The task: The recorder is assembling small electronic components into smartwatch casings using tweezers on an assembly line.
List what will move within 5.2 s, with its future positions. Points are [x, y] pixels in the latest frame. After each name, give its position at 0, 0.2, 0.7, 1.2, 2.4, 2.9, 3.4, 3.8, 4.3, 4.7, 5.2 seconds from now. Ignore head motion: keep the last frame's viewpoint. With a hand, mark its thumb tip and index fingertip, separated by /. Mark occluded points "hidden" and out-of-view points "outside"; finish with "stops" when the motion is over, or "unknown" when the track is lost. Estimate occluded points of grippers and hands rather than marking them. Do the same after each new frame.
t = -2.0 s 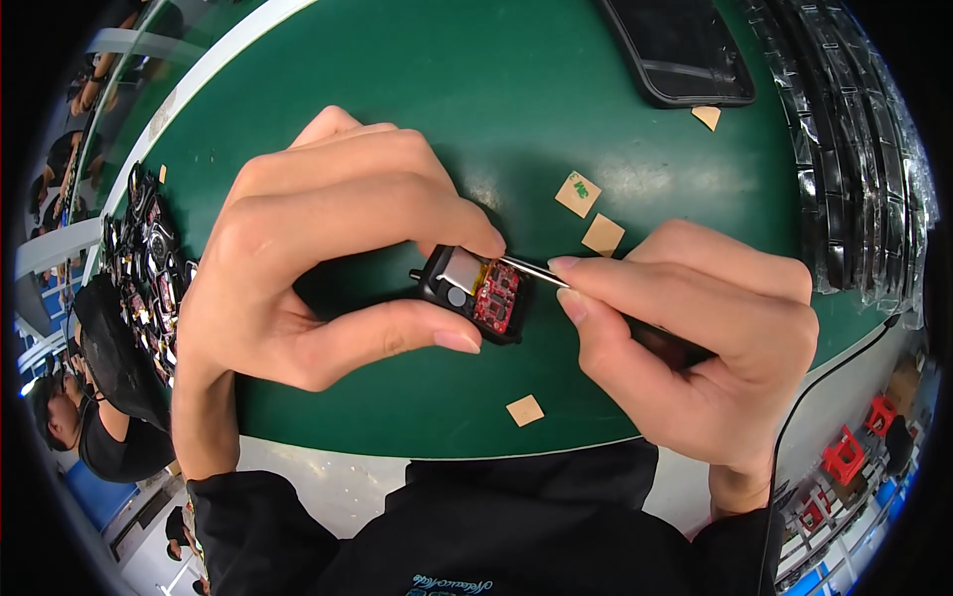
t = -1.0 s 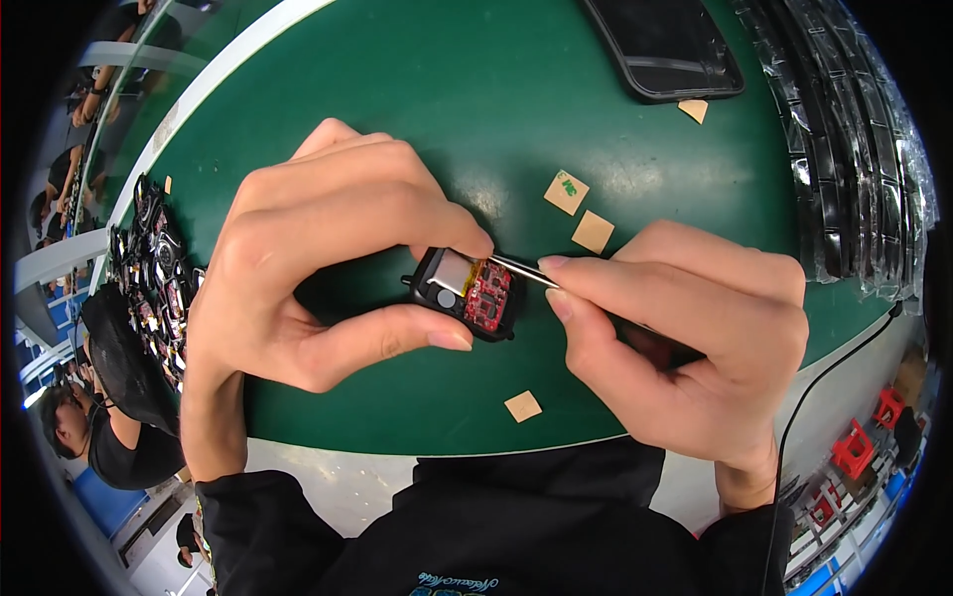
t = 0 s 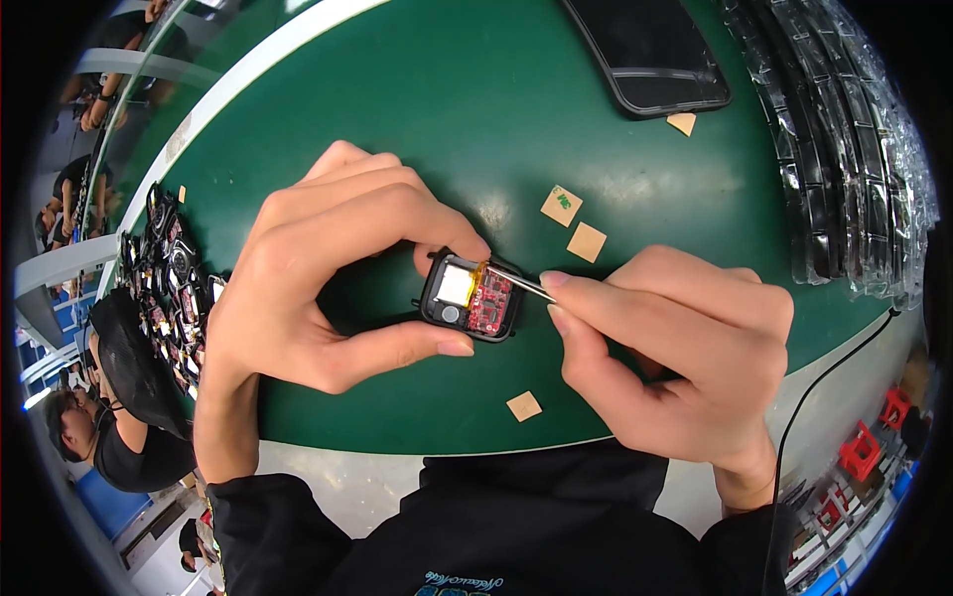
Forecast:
metal tweezers: [563, 302] [587, 283] [633, 284] [613, 269] [632, 272] [590, 279] [584, 278] [569, 272] [570, 281] [567, 288] [626, 278]
open smartwatch casing with red circuit board: [471, 297] [480, 282] outside hidden hidden hidden hidden hidden hidden hidden hidden
open smartwatch casing with red circuit board: hidden hidden hidden hidden [462, 249] [478, 270] [473, 268] [476, 265] [464, 277] [465, 286] [474, 277]
left hand: [454, 362]/[461, 245] [457, 337]/[472, 231] [650, 1]/outside outside [446, 307]/[470, 200] [468, 348]/[481, 221] [463, 352]/[467, 214] [467, 347]/[466, 213] [456, 357]/[466, 228] [455, 356]/[466, 238] [452, 309]/[460, 229]
right hand: [581, 303]/[558, 279] [601, 288]/[581, 256] [602, 274]/[603, 231] [592, 267]/[592, 231] [616, 276]/[613, 233] [592, 285]/[570, 251] [593, 282]/[571, 246] [584, 280]/[560, 241] [588, 289]/[558, 257] [582, 290]/[552, 261] [602, 264]/[603, 218]

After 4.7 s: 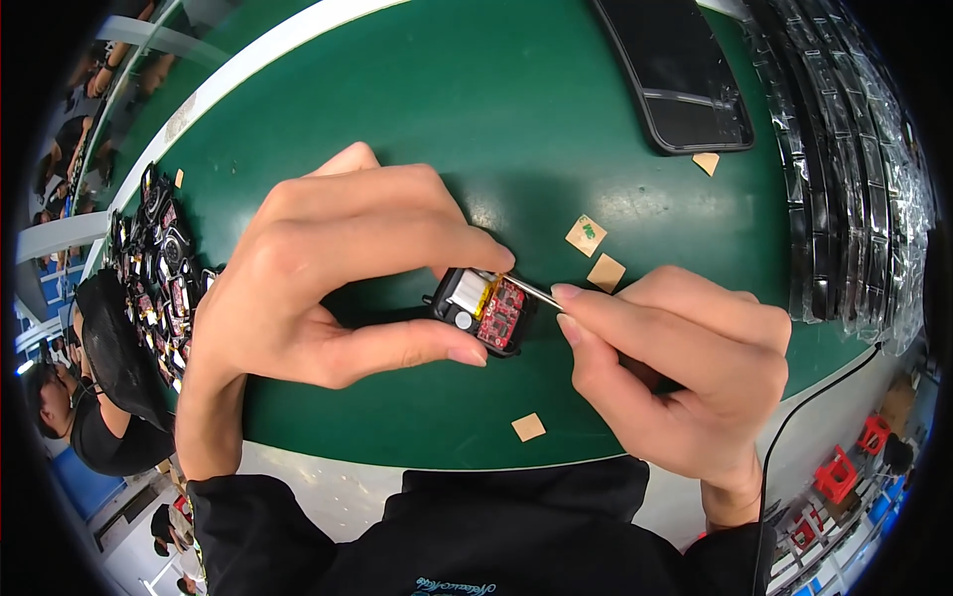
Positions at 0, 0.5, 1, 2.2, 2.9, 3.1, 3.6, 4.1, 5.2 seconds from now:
metal tweezers: [578, 314] [639, 311] [627, 271] [638, 290] [612, 342] [597, 336] [590, 330] [587, 340] [587, 340]
open smartwatch casing with red circuit board: [482, 308] [476, 294] [871, 115] hidden hidden hidden hidden hidden hidden
open smartwatch casing with red circuit board: hidden hidden hidden [393, 283] [500, 327] [500, 330] [497, 324] [491, 340] [492, 333]
left hand: [461, 374]/[480, 256] [458, 325]/[475, 247] unknown
right hand: [591, 316]/[567, 288] [617, 296]/[626, 253] [607, 266]/[607, 228] [625, 280]/[628, 246] [603, 337]/[598, 314] [602, 337]/[588, 313] [602, 341]/[590, 304] [601, 343]/[580, 317] [599, 345]/[581, 314]

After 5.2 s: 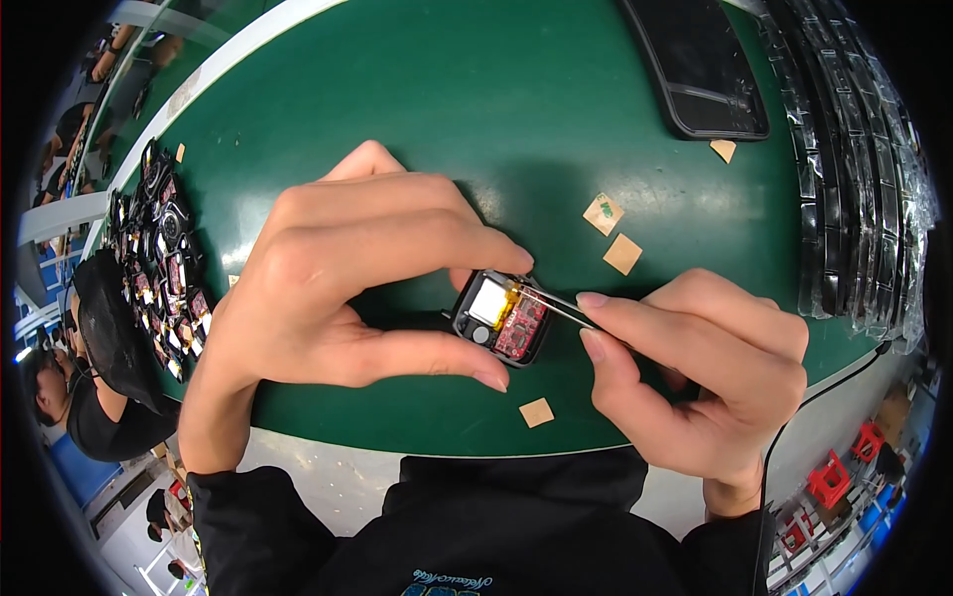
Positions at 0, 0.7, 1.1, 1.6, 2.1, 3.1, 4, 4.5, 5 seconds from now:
metal tweezers: [599, 326] [595, 325] [592, 321] [598, 334] [596, 334] [594, 337] [662, 299] [652, 284] [647, 298]
open smartwatch casing with red circuit board: [502, 316] [504, 314] [508, 314] [496, 332] [498, 330] [496, 336] hidden hidden hidden
left hand: [478, 393]/[498, 260] [482, 389]/[500, 255] [482, 389]/[495, 256] [456, 413]/[497, 271] [464, 410]/[497, 274] [471, 409]/[494, 290] unknown
right hand: [610, 332]/[595, 298] [617, 334]/[607, 300] [611, 332]/[596, 301] [612, 334]/[595, 310] [612, 337]/[593, 309] [606, 339]/[587, 315] [634, 290]/[644, 249] [629, 284]/[637, 249] [623, 292]/[633, 255]

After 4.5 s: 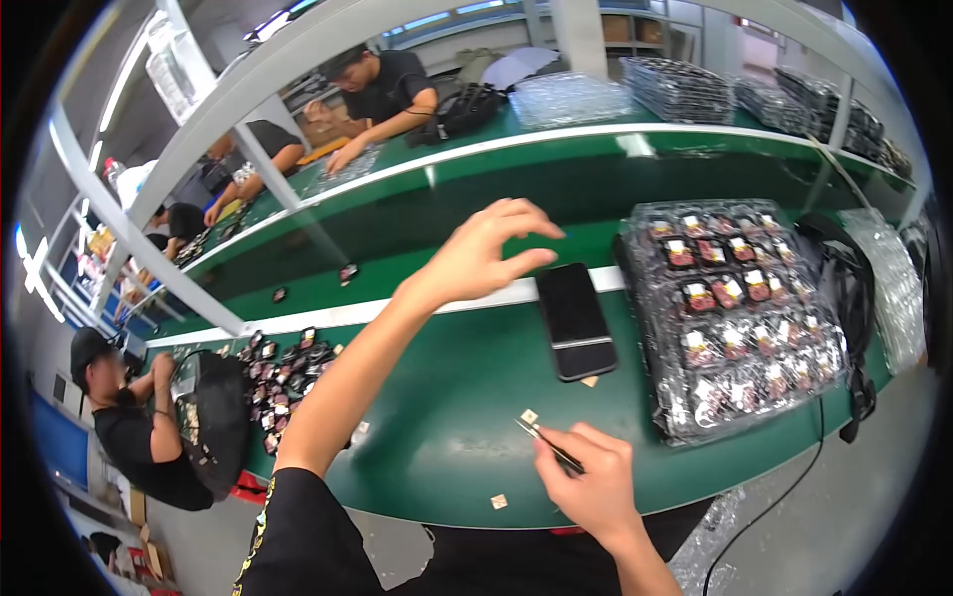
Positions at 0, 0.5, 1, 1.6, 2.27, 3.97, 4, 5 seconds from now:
metal tweezers: [551, 444] [550, 451] [559, 443] [544, 466] [528, 457] [526, 464] [526, 464] [554, 460]
open smartwatch casing with red circuit board: hidden [376, 286] [481, 425] [492, 457] [491, 459] [483, 461] stops
left hand: [542, 263]/[547, 239] [379, 304]/[388, 280] [478, 460]/[472, 401] [473, 485]/[489, 435] [468, 490]/[485, 434] [470, 493]/[484, 444] [471, 492]/[485, 443] [471, 482]/[489, 437]
right hand: [540, 445]/[542, 429] [539, 450]/[540, 432] [548, 438]/[550, 423] [538, 467]/[533, 450] [539, 467]/[528, 446] [533, 467]/[520, 452] [533, 467]/[520, 453] [547, 457]/[544, 440]

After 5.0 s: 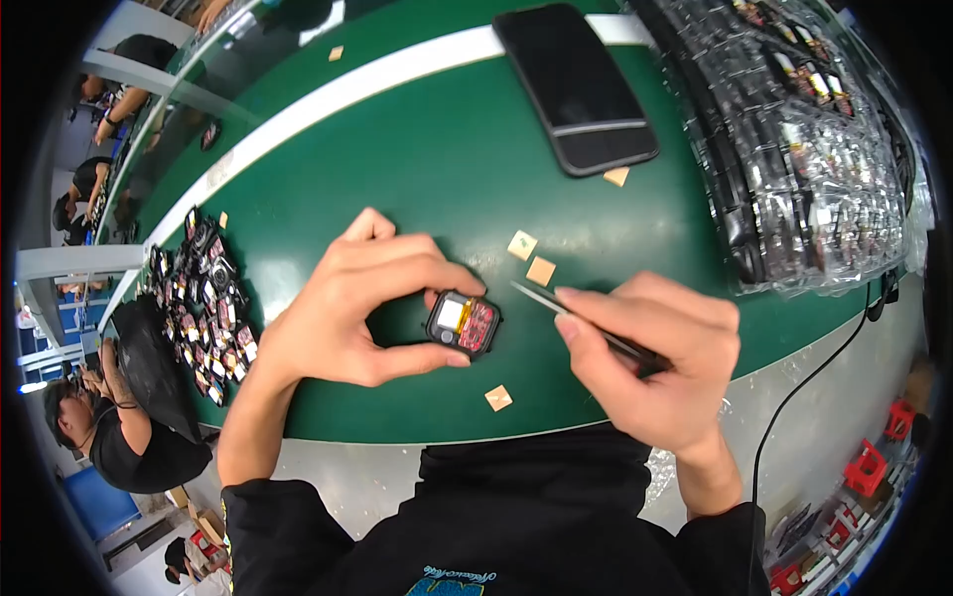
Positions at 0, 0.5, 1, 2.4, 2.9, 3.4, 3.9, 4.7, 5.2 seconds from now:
metal tweezers: [587, 323] [582, 315] [582, 299] [603, 305] [597, 307] [565, 307] [563, 307] [549, 310] [552, 313]
open smartwatch casing with red circuit board: [463, 322] [489, 105] outside stops
open smartwatch casing with red circuit board: hidden hidden hidden [456, 247] [470, 261] [485, 304] [484, 300] [474, 311] [477, 314]
left hand: [454, 362]/[469, 288] [513, 171]/[515, 64] outside [452, 307]/[478, 187] [462, 310]/[451, 221] [481, 363]/[477, 266] [477, 365]/[472, 258] [459, 374]/[469, 269] [463, 379]/[468, 275]
right hand: [571, 317]/[568, 291] [565, 315]/[564, 283] [562, 297]/[555, 270] [579, 302]/[581, 272] [578, 306]/[579, 276] [564, 310]/[549, 291] [565, 312]/[547, 288] [567, 315]/[541, 291] [565, 319]/[542, 297]

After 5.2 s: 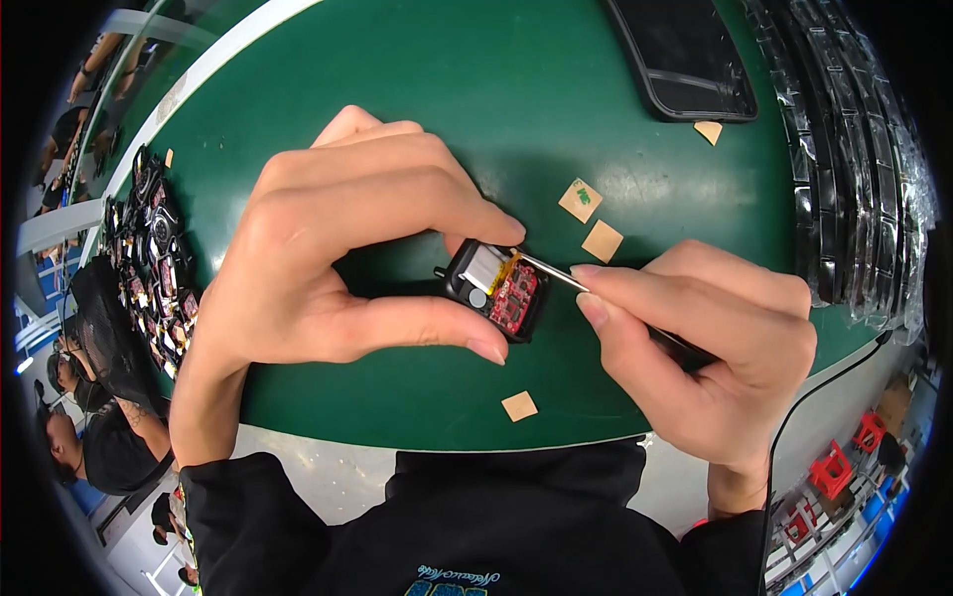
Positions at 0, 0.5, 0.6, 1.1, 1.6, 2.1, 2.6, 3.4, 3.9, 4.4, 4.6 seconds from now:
metal tweezers: [603, 297] [601, 297] [598, 297] [601, 311] [676, 290] [657, 262] [629, 251] [636, 263] [666, 251] [666, 263] [664, 280]
open smartwatch casing with red circuit board: [496, 288] [495, 288] [496, 286] [487, 286] [476, 242] hidden hidden hidden hidden hidden hidden
open smartwatch casing with red circuit board: hidden hidden hidden hidden hidden hidden hidden [149, 101] [434, 153] [447, 185] [464, 206]
left hand: [470, 377]/[486, 229] [468, 375]/[486, 226] [471, 374]/[488, 229] [472, 363]/[488, 232] [470, 279]/[488, 178] unknown
right hand: [616, 304]/[594, 273] [617, 302]/[595, 271] [616, 302]/[594, 271] [618, 309]/[594, 285] [650, 270]/[660, 232] [638, 247]/[640, 207] [612, 243]/[609, 204] [620, 259]/[622, 225] [649, 244]/[654, 213] [646, 254]/[655, 223] [643, 272]/[651, 236]

